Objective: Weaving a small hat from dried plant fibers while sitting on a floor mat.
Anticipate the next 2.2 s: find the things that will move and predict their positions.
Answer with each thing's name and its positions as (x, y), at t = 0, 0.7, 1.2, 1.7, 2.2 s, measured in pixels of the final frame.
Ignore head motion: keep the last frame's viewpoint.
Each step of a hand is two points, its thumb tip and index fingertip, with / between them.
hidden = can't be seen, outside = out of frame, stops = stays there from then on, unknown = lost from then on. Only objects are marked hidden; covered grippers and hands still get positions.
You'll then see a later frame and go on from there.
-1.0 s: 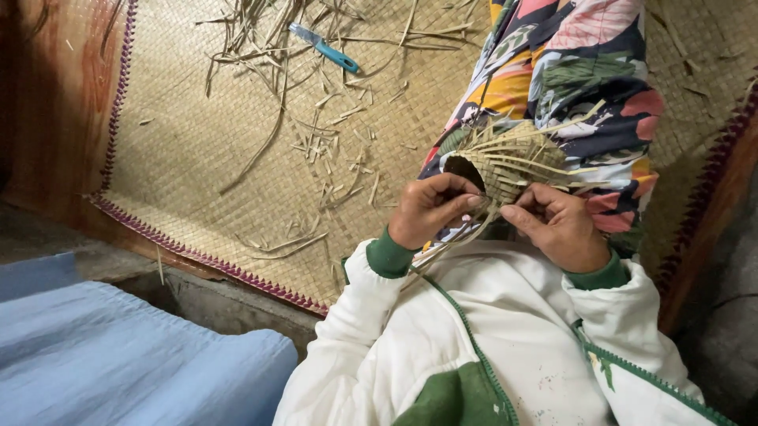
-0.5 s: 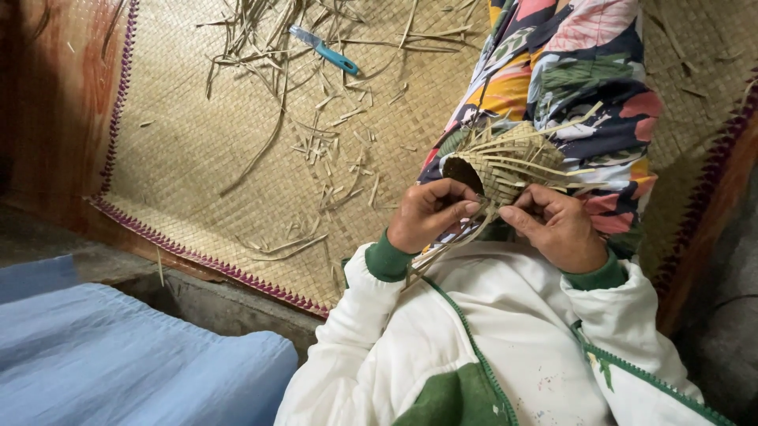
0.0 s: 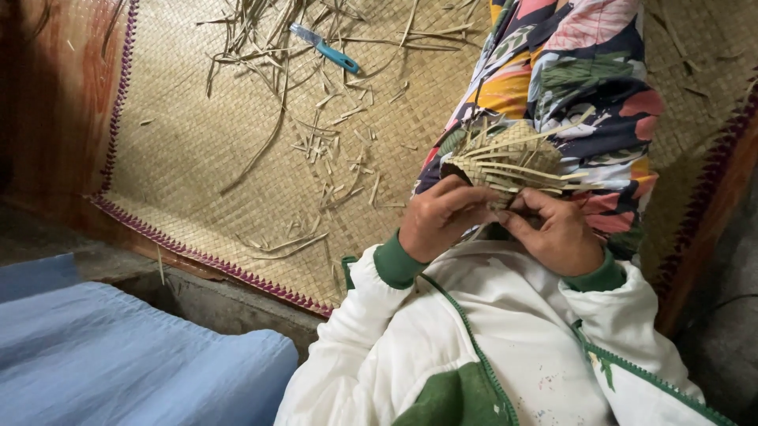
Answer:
small woven straw hat: (503, 163) (498, 165) (497, 165) (487, 161) (487, 152)
left hand: (489, 212)/(491, 193) (482, 213)/(463, 223) (484, 212)/(470, 221) (450, 194)/(445, 197) (454, 171)/(454, 183)
right hand: (497, 219)/(508, 218) (487, 219)/(523, 224) (486, 218)/(544, 226) (558, 216)/(582, 215) (532, 225)/(542, 223)

